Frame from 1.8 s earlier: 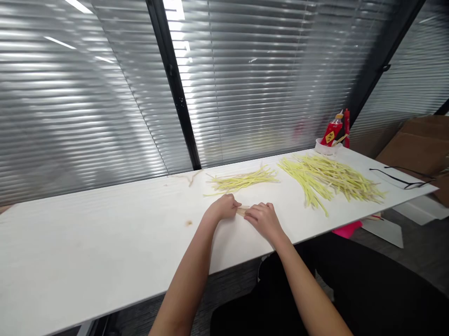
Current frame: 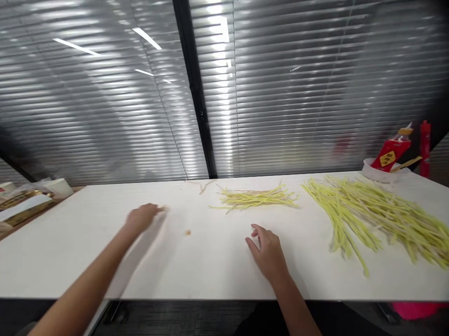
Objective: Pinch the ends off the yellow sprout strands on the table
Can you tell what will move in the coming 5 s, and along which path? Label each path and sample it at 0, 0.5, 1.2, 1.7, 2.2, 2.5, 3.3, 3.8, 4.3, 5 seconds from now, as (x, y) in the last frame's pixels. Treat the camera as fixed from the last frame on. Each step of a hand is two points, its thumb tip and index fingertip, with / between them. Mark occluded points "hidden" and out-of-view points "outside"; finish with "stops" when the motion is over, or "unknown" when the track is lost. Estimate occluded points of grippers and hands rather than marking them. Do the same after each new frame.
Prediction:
short folded beige strand bundle: (162, 209) (91, 211) (91, 211) (91, 211) hidden hidden hidden hidden hidden hidden
small bunch of yellow strands: (257, 198) (257, 198) (253, 197) (256, 201) (258, 203) (256, 202) (250, 194) (248, 190) stops
long pale beige strand: hidden hidden hidden hidden hidden hidden (250, 204) (243, 197) (243, 203) (245, 198)
left hand: (153, 213)/(157, 214) (170, 196)/(170, 187) (248, 206)/(252, 204) (254, 210)/(253, 203) (255, 210)/(257, 208) (261, 218)/(265, 213) (259, 215)/(257, 200) (257, 211)/(246, 195) (248, 197)/(251, 203) (243, 194)/(241, 199)
right hand: (251, 238)/(251, 227) (250, 239)/(248, 228) (261, 202)/(255, 197) (258, 204)/(259, 199) (265, 204)/(260, 196) (265, 199)/(262, 198) (282, 192)/(274, 188) (275, 193)/(268, 186) (260, 202)/(258, 191) (287, 191)/(278, 190)

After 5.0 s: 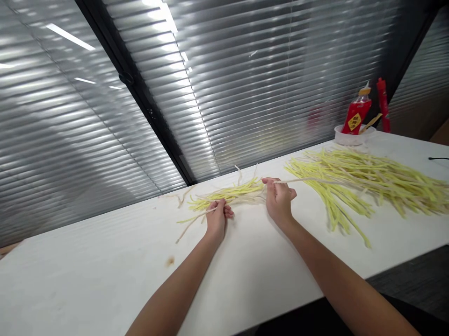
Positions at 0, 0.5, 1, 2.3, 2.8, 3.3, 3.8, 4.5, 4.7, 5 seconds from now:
long pale beige strand: (228, 203) (224, 203) (264, 191) (258, 188) (257, 191) (244, 193) (243, 199) (240, 201) stops
second pale beige strand: (253, 199) (252, 209) stops
left hand: (225, 198)/(225, 203) (223, 195)/(225, 204) (231, 199)/(243, 206) (231, 198)/(238, 197) (227, 197)/(229, 197) (226, 197)/(228, 196) (231, 199)/(234, 199) (224, 196)/(226, 198) (223, 197)/(226, 198) (226, 194)/(229, 192)
right hand: (272, 182)/(261, 183) (293, 171)/(283, 172) (261, 181)/(262, 181) (263, 187)/(258, 188) (263, 187)/(256, 194) (255, 187)/(258, 200) (252, 194)/(265, 206) (250, 196)/(253, 206) (250, 198)/(251, 202) (250, 195)/(250, 198)

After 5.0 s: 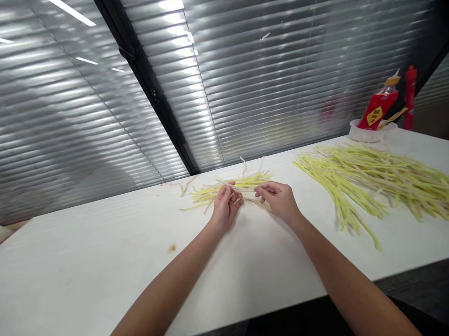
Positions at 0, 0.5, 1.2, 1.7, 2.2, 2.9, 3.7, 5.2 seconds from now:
long pale beige strand: (243, 190) (225, 192) (236, 223) (216, 202) (216, 200) (219, 210) (244, 229) (250, 203)
left hand: (231, 185)/(234, 184) (230, 189)/(239, 192) (244, 229)/(249, 227) (225, 204)/(222, 205) (224, 204)/(222, 203) (229, 219)/(221, 218) (250, 238)/(245, 239) (251, 207)/(257, 209)
right hand: (257, 188)/(256, 191) (249, 204)/(248, 201) (252, 200)/(237, 192) (241, 216)/(231, 210) (244, 221)/(225, 214) (254, 222)/(243, 231) (254, 193)/(247, 196) (250, 194)/(253, 198)

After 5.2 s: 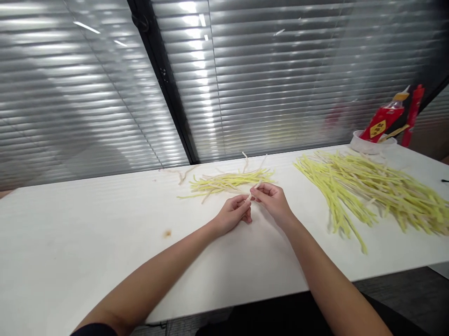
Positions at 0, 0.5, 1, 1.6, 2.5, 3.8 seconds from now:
long pale beige strand: (250, 198) (247, 199) (240, 199) (234, 199) (235, 193) (236, 209)
left hand: (251, 201)/(255, 204) (248, 202)/(252, 207) (241, 191)/(242, 193) (230, 192)/(231, 193) (229, 186)/(230, 184) (236, 190)/(237, 192)
right hand: (252, 189)/(253, 192) (245, 186)/(245, 189) (247, 186)/(243, 189) (240, 204)/(240, 209) (241, 199)/(236, 195) (256, 191)/(253, 191)

